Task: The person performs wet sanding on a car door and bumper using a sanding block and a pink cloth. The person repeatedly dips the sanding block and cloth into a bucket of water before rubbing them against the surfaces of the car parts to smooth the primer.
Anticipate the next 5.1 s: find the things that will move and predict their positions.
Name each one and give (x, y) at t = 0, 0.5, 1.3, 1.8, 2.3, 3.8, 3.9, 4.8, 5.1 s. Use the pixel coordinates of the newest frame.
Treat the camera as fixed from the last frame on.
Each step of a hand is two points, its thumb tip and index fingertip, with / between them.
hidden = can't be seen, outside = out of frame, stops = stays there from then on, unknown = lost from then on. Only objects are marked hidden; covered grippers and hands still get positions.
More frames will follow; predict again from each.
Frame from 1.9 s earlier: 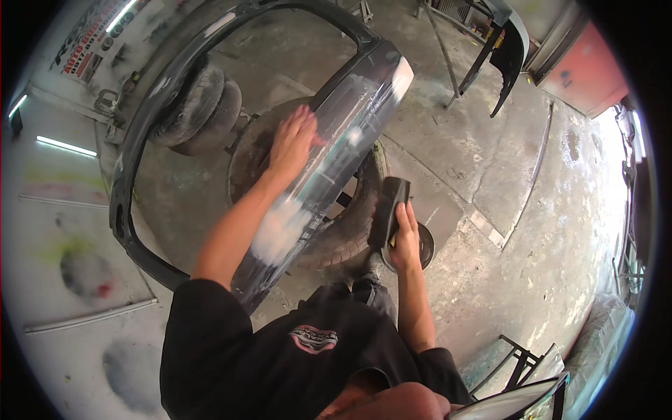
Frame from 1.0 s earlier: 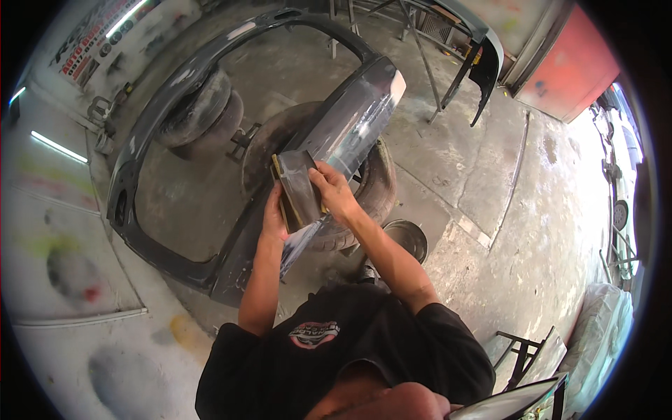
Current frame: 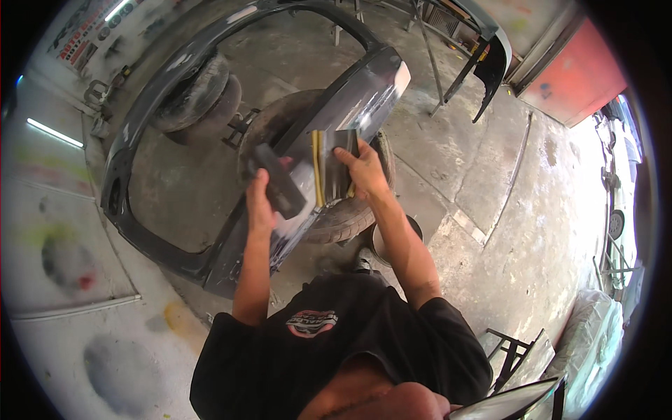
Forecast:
black sanding block: (277, 182) (258, 180) (261, 185) (258, 183) (260, 186) (256, 183) (259, 184) (258, 178) (252, 177)
yellow-backed sandpaper sheet: (335, 166) (340, 130) (370, 97) (343, 125) (371, 95) (337, 141) (370, 98) (313, 172) (310, 170)
pink cloth: (285, 162) (272, 161) (255, 159) (251, 157) (253, 160) (250, 158) (255, 158) stops
left hand: (260, 171)/(279, 160) (256, 178)/(249, 163) (257, 188)/(249, 173) (258, 183)/(248, 169) (255, 189)/(246, 175) (251, 184)/(243, 169) (255, 187)/(248, 171) (253, 175)/(250, 161) (227, 165)/(252, 150)
right hand: (336, 150)/(335, 142) (326, 145)/(314, 124) (350, 96)/(350, 81) (326, 125)/(325, 108) (353, 92)/(353, 79) (317, 153)/(313, 124) (341, 112)/(345, 89) (289, 196)/(287, 162) (289, 179)/(291, 154)

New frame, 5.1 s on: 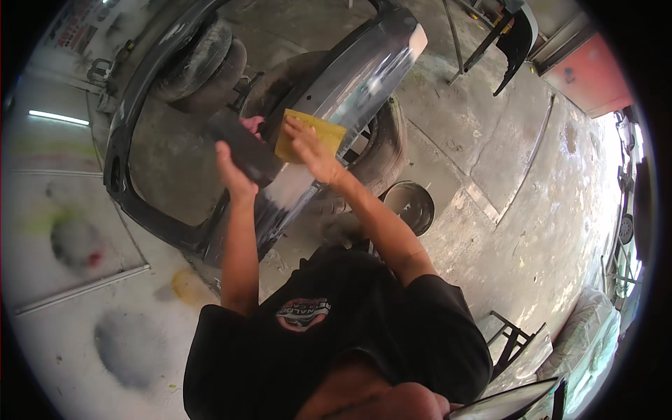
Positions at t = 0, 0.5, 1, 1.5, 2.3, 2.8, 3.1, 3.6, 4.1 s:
black sanding block: (246, 149) (306, 121) (309, 132) (308, 131) (285, 184) (345, 151) (356, 104) (352, 130) (326, 141)
yellow-backed sandpaper sheet: (311, 139) (307, 145) (294, 143) (287, 132) (270, 185) (332, 148) (354, 99) (330, 130) (326, 132)
pink cloth: (252, 125) (251, 150) (251, 172) (281, 170) (271, 217) (279, 215) (287, 156) (296, 162) (305, 168)
left hand: (217, 138)/(246, 120) (286, 125)/(289, 124) (242, 166)/(236, 152) (284, 154)/(274, 144) (282, 186)/(279, 171) (285, 197)/(283, 192) (284, 135)/(284, 128) (310, 119)/(320, 114) (322, 145)/(317, 136)
right hand: (287, 149)/(290, 121) (305, 127)/(315, 105) (309, 149)/(314, 116) (304, 140)/(326, 114) (273, 211)/(294, 164) (337, 166)/(362, 136) (342, 115)/(371, 97) (359, 126)/(351, 108) (322, 161)/(341, 124)

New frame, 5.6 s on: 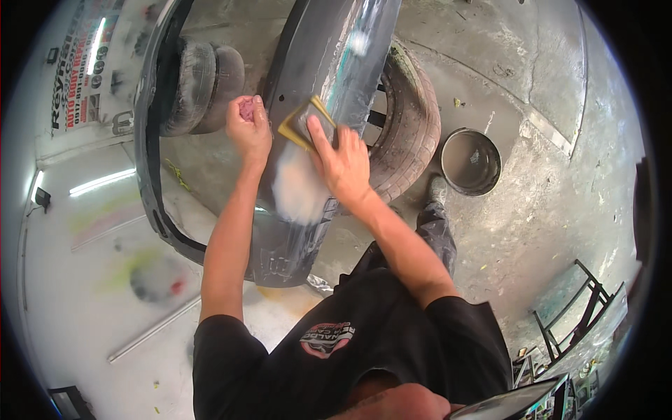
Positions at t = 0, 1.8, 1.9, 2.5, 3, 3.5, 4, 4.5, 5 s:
black sanding block: (316, 126) (330, 78) (374, 10) (346, 73) (344, 72) (373, 36) (369, 52) (353, 94) (345, 54)
yellow-backed sandpaper sheet: (302, 126) (317, 82) (363, 9) (332, 74) (332, 75) (364, 32) (359, 47) (339, 92) (333, 53)
right hand: (317, 144)/(309, 113) (336, 96)/(344, 61) (363, 31)/(384, 5) (338, 102)/(351, 64) (338, 99)/(355, 63) (362, 52)/(394, 27) (358, 67)/(391, 43) (338, 108)/(369, 77) (345, 73)/(361, 37)

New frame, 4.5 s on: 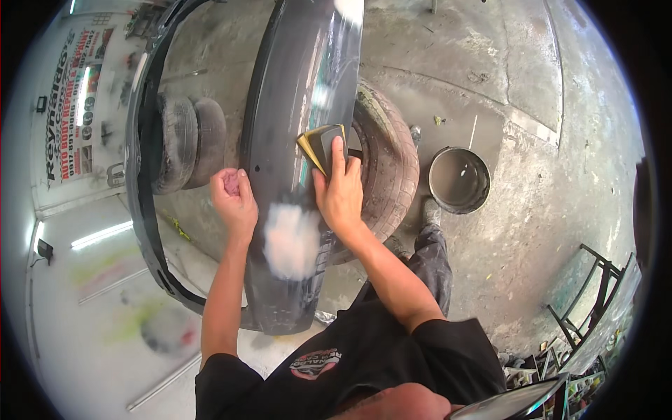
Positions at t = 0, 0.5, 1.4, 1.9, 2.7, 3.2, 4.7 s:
black sanding block: (329, 147) (315, 108) (308, 47) (329, 25) (343, 63) (348, 51) (484, 169)
yellow-backed sandpaper sheet: (315, 147) (303, 108) (296, 50) (318, 26) (333, 62) (339, 48) (479, 165)
pink cloth: (231, 185) (234, 183) (240, 178) (242, 174) (251, 180) (250, 172) (245, 181)
left hand: (241, 170)/(235, 172) (242, 170)/(236, 172) (250, 165)/(241, 165) (252, 161)/(244, 161) (286, 189)/(252, 162) (281, 178)/(239, 149) (320, 208)/(313, 168)
right hand: (317, 162)/(342, 127) (318, 126)/(328, 88) (311, 66)/(314, 28) (328, 50)/(337, 17) (338, 81)/(364, 51) (339, 72)/(370, 46) (476, 179)/(493, 160)

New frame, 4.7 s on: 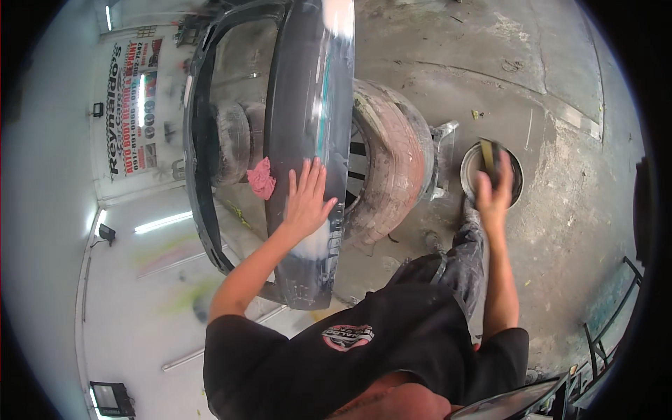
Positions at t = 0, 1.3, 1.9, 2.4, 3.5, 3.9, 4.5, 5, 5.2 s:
black sanding block: (492, 163) (497, 307) (349, 236) (320, 163) (286, 194) (297, 155) (292, 221) (298, 242) (319, 177)
yellow-backed sandpaper sheet: (487, 159) (502, 300) (340, 236) (310, 165) (280, 195) (292, 155) (287, 220) (291, 240) (312, 176)
pink cloth: (261, 178) (261, 178) (261, 180) (254, 178) (281, 239) stops
left hand: (333, 201)/(323, 167) (346, 217)/(335, 188) (294, 205)/(260, 189) (262, 177)/(256, 173) (280, 236)/(281, 235) stops
right hand: (484, 174)/(502, 153) (495, 302)/(510, 301) (347, 250)/(353, 227) (317, 181)/(319, 156) (295, 202)/(278, 183) (303, 171)/(298, 147) (302, 227)/(287, 217) (305, 246)/(292, 233) (319, 188)/(319, 166)

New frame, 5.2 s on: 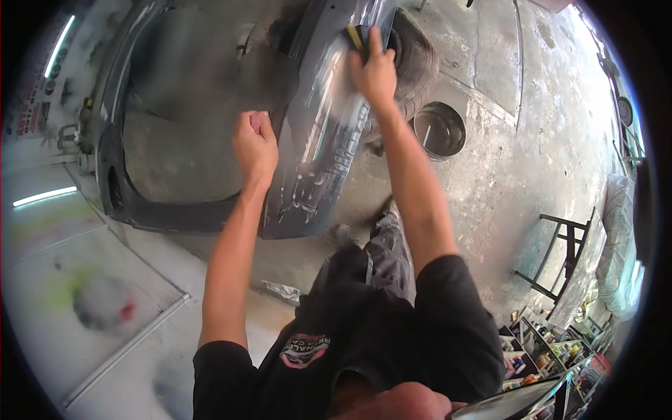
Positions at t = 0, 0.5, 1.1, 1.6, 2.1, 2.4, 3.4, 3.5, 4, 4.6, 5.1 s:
black sanding block: (363, 40) (369, 24) (360, 44) (335, 47) (305, 54) (316, 30) (362, 12) (338, 24) (307, 43) (290, 126) (298, 133)
yellow-backed sandpaper sheet: (354, 38) (360, 22) (350, 40) (327, 41) (293, 56) (306, 33) (355, 9) (329, 25) (297, 44) (280, 135) (288, 144)
pink cloth: (256, 122) (259, 120) (242, 130) (234, 135) (243, 134) (244, 132) (256, 124) (247, 130) (243, 132) (250, 130) (250, 130)
left hand: (265, 110)/(260, 117) (269, 108)/(265, 114) (260, 114)/(257, 122) (249, 120)/(246, 125) (254, 120)/(252, 125) (256, 116)/(255, 123) (269, 111)/(266, 117) (260, 117)/(258, 121) (254, 119)/(251, 124) (260, 119)/(259, 122) (258, 116)/(257, 121)
right hand: (352, 55)/(374, 28) (359, 38)/(376, 12) (350, 57)/(372, 35) (334, 60)/(344, 33) (310, 73)/(309, 37) (322, 51)/(323, 18) (361, 22)/outside (336, 43)/(344, 13) (313, 65)/(311, 30) (301, 145)/(290, 113) (305, 153)/(295, 120)

